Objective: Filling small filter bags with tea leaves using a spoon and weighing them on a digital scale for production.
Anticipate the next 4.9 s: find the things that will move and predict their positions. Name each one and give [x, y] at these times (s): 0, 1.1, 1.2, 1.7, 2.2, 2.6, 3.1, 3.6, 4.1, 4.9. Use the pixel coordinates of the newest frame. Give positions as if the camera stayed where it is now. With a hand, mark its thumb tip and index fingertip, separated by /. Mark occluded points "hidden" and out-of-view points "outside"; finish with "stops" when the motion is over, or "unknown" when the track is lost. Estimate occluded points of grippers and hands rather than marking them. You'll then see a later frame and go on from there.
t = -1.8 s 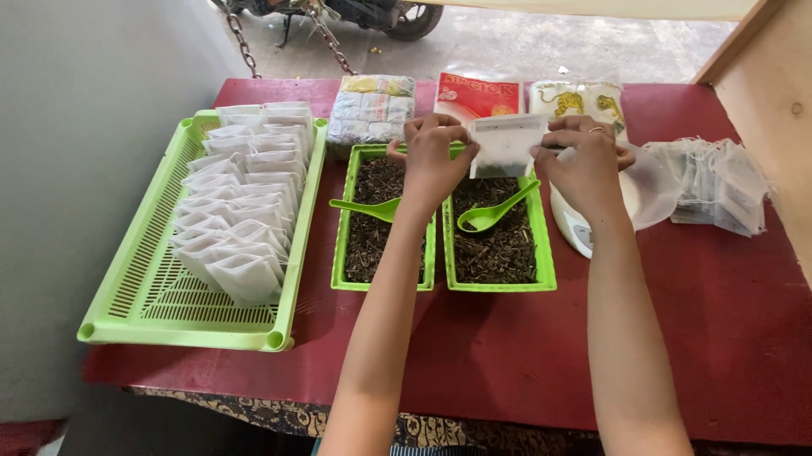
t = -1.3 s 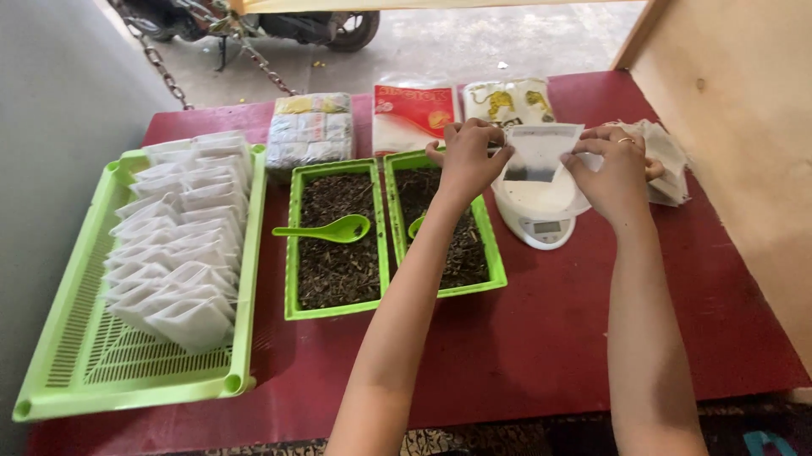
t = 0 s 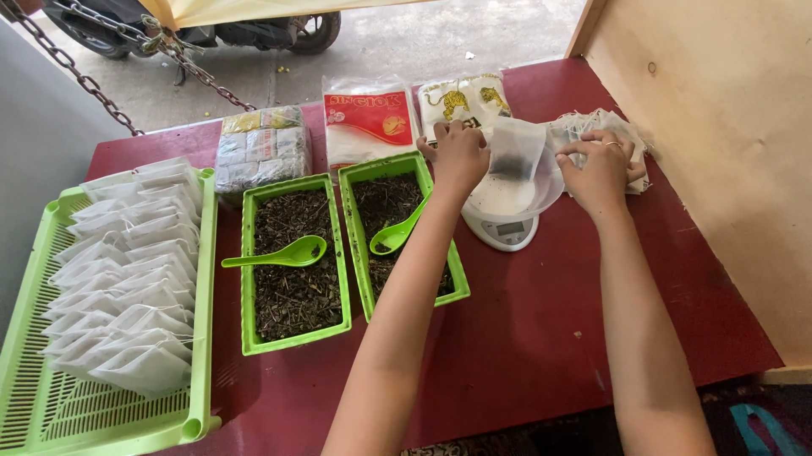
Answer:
white filter bag: [515, 149] [515, 149] [515, 149] [519, 139] [451, 144] [341, 171] [202, 240] [86, 373] [146, 380] [138, 386]
left hand: [485, 149]/[484, 149] [498, 126]/[488, 127] [500, 128]/[493, 129] [496, 130]/[490, 130] [421, 143]/[414, 141] [305, 172]/[300, 172] [156, 253]/[152, 256] [25, 390]/[25, 392] [110, 397]/[104, 398] [212, 263]/[206, 259]
right hand: [560, 162]/[561, 156] [550, 134]/[551, 133] [549, 136]/[551, 133] [547, 139]/[552, 136] [483, 137]/[486, 134] [368, 154]/[370, 149] [232, 220]/[236, 210] [112, 359]/[118, 344] [172, 369]/[176, 359] [246, 261]/[246, 259]

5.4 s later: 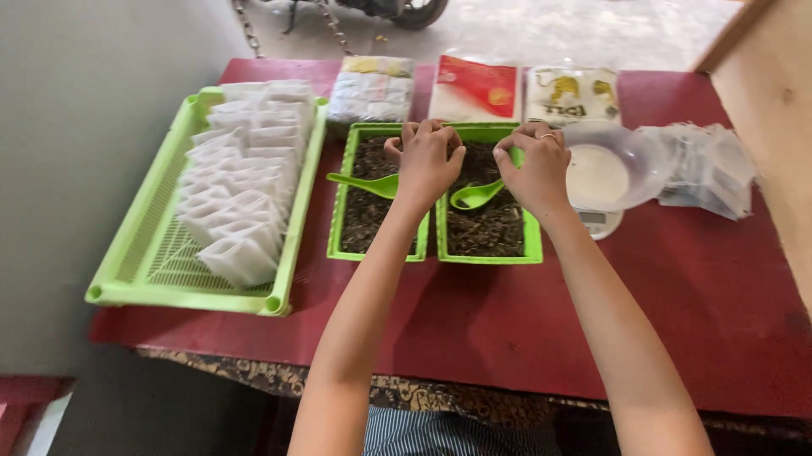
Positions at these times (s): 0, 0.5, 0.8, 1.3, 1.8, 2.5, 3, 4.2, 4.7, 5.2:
white filter bag: hidden hidden hidden [731, 161] [741, 155] [556, 113] [463, 146] [475, 161] [480, 157] [484, 159]
left hand: [458, 150]/[455, 151] [635, 148]/[628, 144] [703, 167]/[702, 165] [707, 163]/[712, 165] [718, 142]/[721, 147] [528, 106]/[530, 102] [447, 143]/[439, 119] [483, 166]/[472, 166] [471, 155]/[463, 161] [443, 144]/[440, 142]
right hand: [498, 155]/[500, 152] [685, 145]/[690, 142] [745, 180]/[751, 170] [731, 174]/[731, 174] [754, 159]/[762, 155] [577, 119]/[575, 104] [478, 151]/[489, 140] [483, 148]/[479, 153] [481, 163]/[482, 157] [490, 156]/[491, 155]

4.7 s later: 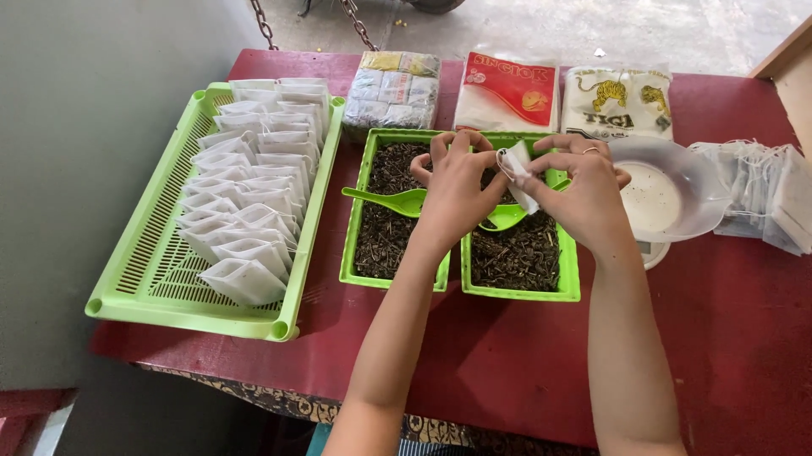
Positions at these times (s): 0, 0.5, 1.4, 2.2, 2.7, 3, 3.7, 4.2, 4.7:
white filter bag: [519, 177] [524, 181] [516, 169] [514, 171] [516, 191] [525, 179] [526, 173] [520, 177] [537, 163]
left hand: [508, 174]/[497, 179] [476, 160]/[472, 156] [502, 178]/[490, 179] [494, 165]/[491, 168] [512, 154]/[502, 161] [520, 176]/[511, 165] [509, 162]/[502, 161] [507, 162]/[505, 155] [518, 180]/[513, 174]
right hand: [521, 185]/[522, 177] [533, 179]/[534, 178] [521, 176]/[528, 172] [537, 171]/[531, 168] [525, 172]/[529, 168] [538, 157]/[540, 155] [535, 160]/[534, 153] [537, 171]/[542, 162] [544, 156]/[548, 150]

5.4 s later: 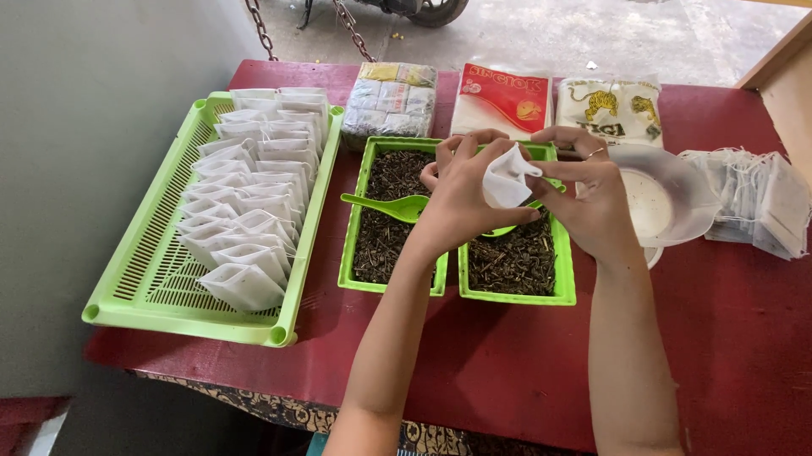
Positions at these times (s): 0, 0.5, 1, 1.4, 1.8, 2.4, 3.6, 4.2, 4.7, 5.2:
white filter bag: [507, 179] [500, 171] [486, 166] [483, 166] [481, 165] [477, 163] [481, 165] stops
green plastic spoon: [504, 229] [504, 229] [504, 229] [501, 211] [491, 207] [501, 222] [532, 227] [512, 200] [507, 200] [505, 217]
left hand: [538, 218]/[524, 158] [497, 193]/[487, 164] [489, 192]/[470, 158] [488, 191]/[470, 157] [484, 189]/[465, 156] [480, 187]/[462, 154] [480, 187]/[467, 160] stops
right hand: [522, 177]/[517, 166] [525, 178]/[526, 161] [557, 192]/[566, 195] [526, 181]/[538, 176] [517, 197]/[517, 195] [527, 208]/[529, 200] [564, 216]/[559, 213] [544, 189]/[544, 188] [537, 185]/[545, 178] [542, 206]/[545, 196]

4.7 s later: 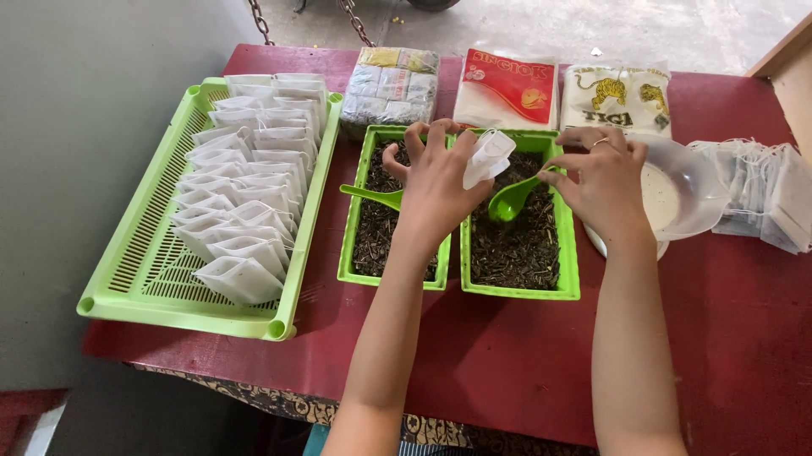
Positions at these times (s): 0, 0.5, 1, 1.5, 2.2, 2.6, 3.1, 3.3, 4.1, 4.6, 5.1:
white filter bag: [490, 157] [488, 157] [489, 157] [490, 157] [490, 156] [486, 155] [486, 155] [488, 156] [488, 175] [506, 186] [510, 170]
green plastic spoon: [516, 195] [520, 215] [521, 181] [525, 225] [525, 232] [536, 211] [522, 229] [526, 228] [573, 161] [563, 164] [545, 147]
left hand: [484, 183]/[472, 152] [485, 182]/[472, 150] [487, 182]/[474, 150] [486, 183]/[475, 150] [487, 184]/[473, 149] [483, 182]/[469, 146] [482, 183]/[470, 148] [483, 184]/[470, 149] [468, 200]/[471, 165] [499, 215]/[485, 189] [513, 201]/[490, 165]
right hand: [543, 177]/[551, 170] [548, 198]/[552, 188] [539, 176]/[544, 167] [539, 203]/[545, 201] [550, 201]/[547, 207] [570, 182]/[572, 187] [543, 198]/[542, 202] [559, 192]/[558, 198] [650, 131]/[642, 134] [613, 139]/[611, 144] [594, 144]/[591, 144]

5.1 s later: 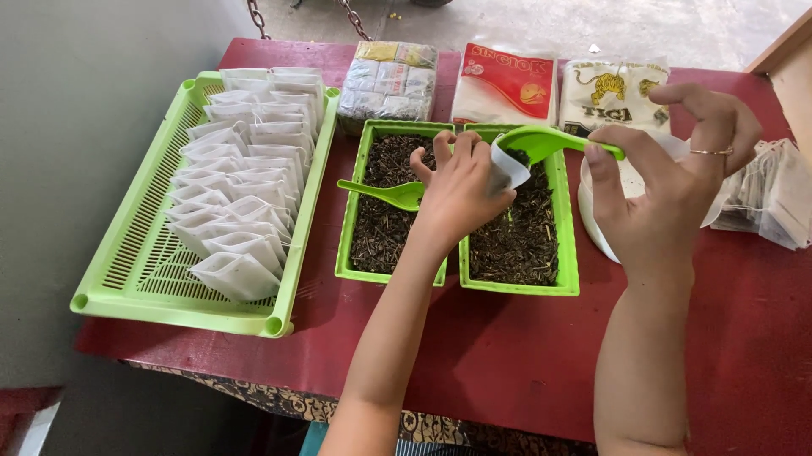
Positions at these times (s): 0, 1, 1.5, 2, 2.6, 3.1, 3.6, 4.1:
white filter bag: [509, 166] [499, 148] [526, 139] [528, 128] [526, 120] [523, 121] [539, 138] [536, 154]
green plastic spoon: [546, 141] [526, 213] [513, 218] stops
left hand: [512, 197]/[489, 161] [515, 172]/[481, 133] [543, 179]/[495, 134] [513, 174]/[495, 171] [518, 179]/[503, 173] [511, 173]/[496, 167] [515, 179]/[499, 173] [522, 168]/[515, 160]
right hand: [595, 138]/[592, 138] [545, 180]/[567, 138] [530, 180]/[542, 185] [538, 181]/[545, 149] [546, 162]/[554, 149] [545, 164]/[550, 154] [547, 161]/[549, 147] [546, 170]/[547, 149]

